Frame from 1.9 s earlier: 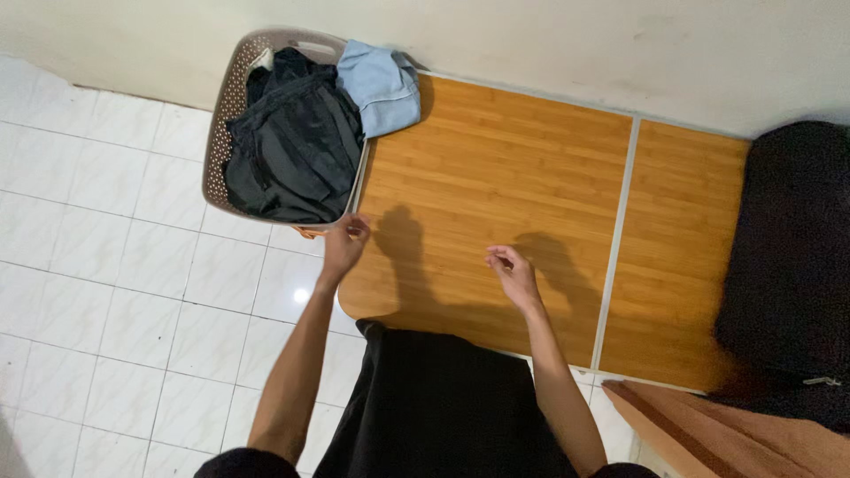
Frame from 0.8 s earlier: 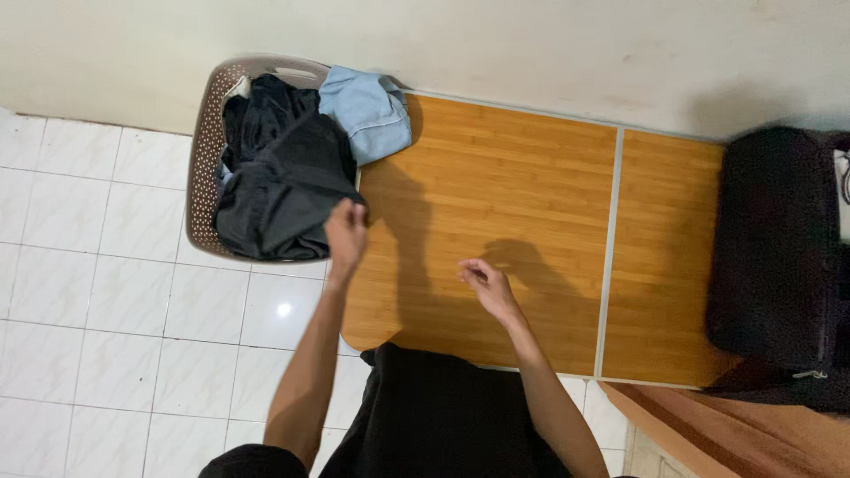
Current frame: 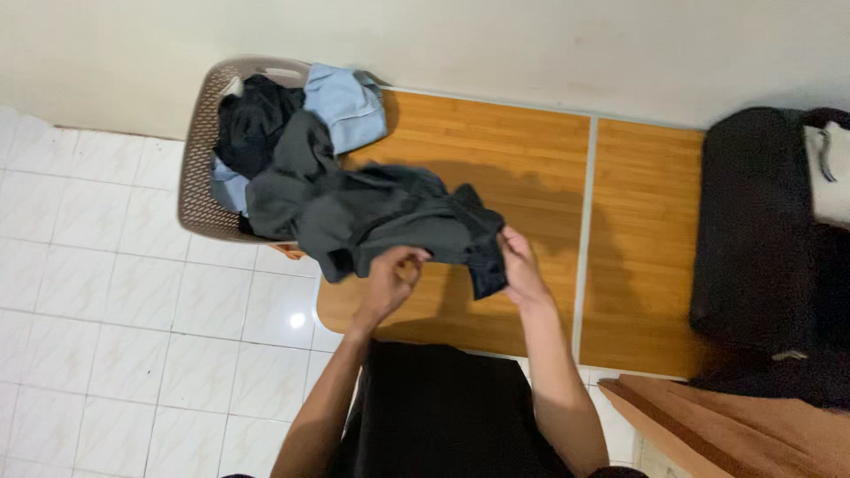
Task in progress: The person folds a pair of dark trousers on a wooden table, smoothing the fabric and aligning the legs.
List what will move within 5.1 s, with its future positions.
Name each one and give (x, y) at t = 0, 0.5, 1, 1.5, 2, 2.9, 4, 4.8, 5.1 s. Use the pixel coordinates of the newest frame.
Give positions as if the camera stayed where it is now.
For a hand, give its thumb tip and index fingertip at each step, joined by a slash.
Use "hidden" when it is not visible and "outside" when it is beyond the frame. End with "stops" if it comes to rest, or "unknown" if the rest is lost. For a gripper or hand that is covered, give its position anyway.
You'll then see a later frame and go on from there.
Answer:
dark gray trousers: (365, 212) (425, 232) (432, 234) (429, 236) (448, 238) stops
left hand: (421, 268)/(426, 256) (431, 291)/(417, 259) (434, 266)/(423, 244) (432, 288)/(434, 272) (515, 270)/(527, 245) (501, 251)/(493, 257) (497, 239)/(482, 248) (515, 264)/(507, 258) (519, 277)/(505, 262)
right hand: (494, 235)/(480, 225) (577, 281)/(570, 281) (554, 262)/(558, 245) (532, 248)/(542, 238) (557, 263)/(546, 253) (513, 257)/(517, 250) (518, 264)/(516, 258) (531, 263)/(537, 266) (536, 257)/(543, 263)

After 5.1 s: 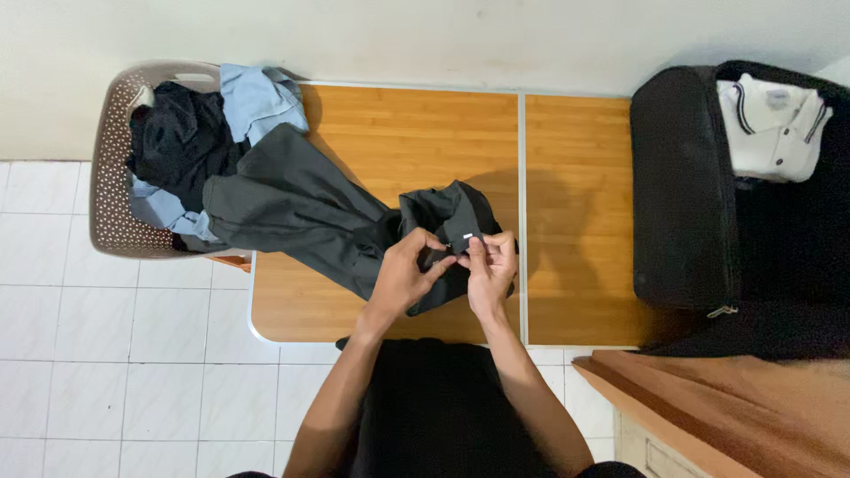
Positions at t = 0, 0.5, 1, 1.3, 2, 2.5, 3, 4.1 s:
left hand: (453, 261)/(437, 247) (424, 260)/(427, 247) (445, 269)/(441, 246) (439, 241)/(432, 232) (436, 244)/(427, 246) (432, 241)/(424, 239) (433, 257)/(429, 248) (408, 240)/(410, 239)
right hand: (473, 239)/(481, 244) (455, 246)/(449, 234) (446, 241)/(450, 227) (449, 242)/(452, 233) (444, 245)/(453, 251) (448, 246)/(454, 240) (454, 258)/(456, 253) (412, 280)/(412, 270)

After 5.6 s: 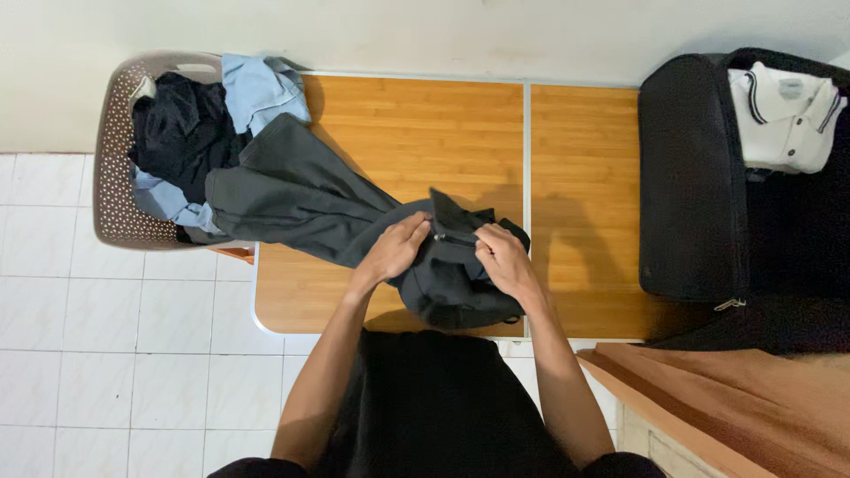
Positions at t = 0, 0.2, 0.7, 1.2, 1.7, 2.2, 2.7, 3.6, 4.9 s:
dark gray trousers: (379, 226) (378, 227) (379, 228) (376, 226) (368, 222) (370, 223) (370, 223) (379, 217) (440, 221)
left hand: (429, 221)/(431, 217) (437, 221)/(429, 225) (428, 215)/(422, 224) (435, 216)/(422, 221) (420, 211)/(412, 225) (443, 248)/(420, 222) (441, 251)/(433, 243) (454, 264)/(425, 234) (448, 265)/(439, 225)
right hand: (478, 243)/(479, 240) (466, 239)/(462, 228) (434, 240)/(440, 238) (434, 241)/(441, 238) (462, 239)/(470, 243) (465, 239)/(474, 243) (460, 241)/(469, 247) (477, 210)/(485, 196) (556, 228)/(567, 209)

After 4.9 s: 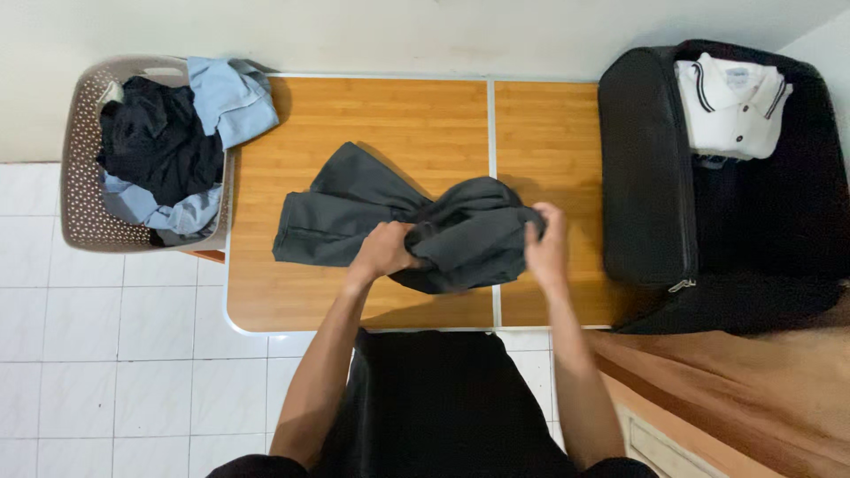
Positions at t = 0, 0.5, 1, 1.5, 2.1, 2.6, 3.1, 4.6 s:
dark gray trousers: (414, 223) (399, 230) (397, 234) (393, 232) (399, 233) (384, 222) (405, 231) (419, 240)
left hand: (424, 266)/(414, 227) (421, 245)/(420, 232) (390, 227)/(385, 232) (433, 274)/(422, 261) (395, 216)/(405, 219) (407, 227)/(412, 227) (385, 223)/(379, 217) (389, 218)/(393, 219)
right hand: (529, 223)/(538, 205) (454, 249)/(463, 226) (484, 222)/(483, 221) (493, 236)/(488, 234) (504, 222)/(501, 218) (450, 243)/(449, 235) (517, 219)/(517, 217) (524, 216)/(525, 207)

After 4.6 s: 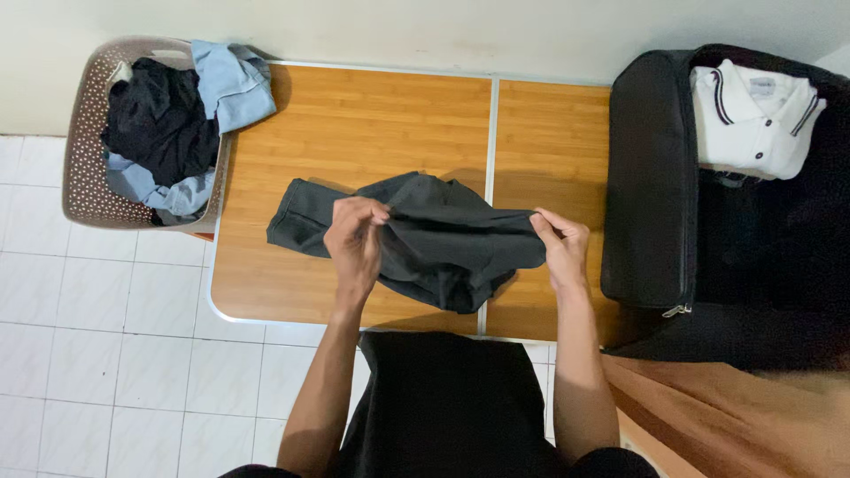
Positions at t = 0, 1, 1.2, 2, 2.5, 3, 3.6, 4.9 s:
left hand: (380, 212)/(383, 214) (385, 230)/(387, 229) (404, 235)/(407, 231) (424, 249)/(417, 252) (399, 239)/(408, 232) (434, 250)/(430, 230) (423, 236)/(425, 232) (454, 241)/(454, 234)
right hand: (532, 217)/(534, 208) (495, 216)/(494, 210) (487, 220)/(483, 212) (503, 219)/(506, 211) (513, 213)/(515, 205) (501, 231)/(497, 227) (509, 246)/(509, 229) (484, 223)/(483, 221)

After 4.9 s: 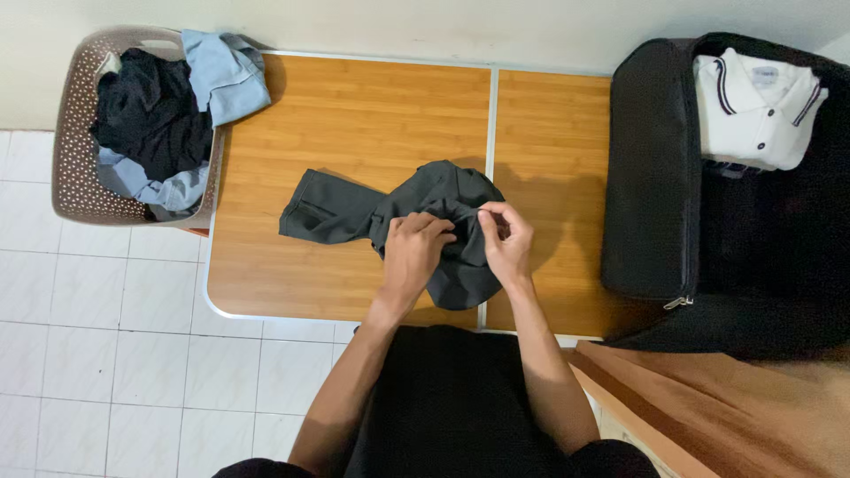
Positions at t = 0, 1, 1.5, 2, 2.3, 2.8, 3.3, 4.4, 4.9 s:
left hand: (451, 233)/(451, 226) (423, 226)/(421, 227) (421, 222)/(419, 221) (441, 229)/(442, 219) (393, 201)/(398, 204) (416, 222)/(418, 226) (417, 235)/(417, 239) (419, 221)/(430, 208) (415, 219)/(420, 201)
right hand: (480, 215)/(480, 214) (446, 234)/(445, 219) (498, 205)/(498, 199) (486, 215)/(486, 210) (510, 209)/(511, 203) (460, 224)/(461, 208) (457, 235)/(460, 210) (463, 222)/(459, 210) (432, 251)/(441, 232)

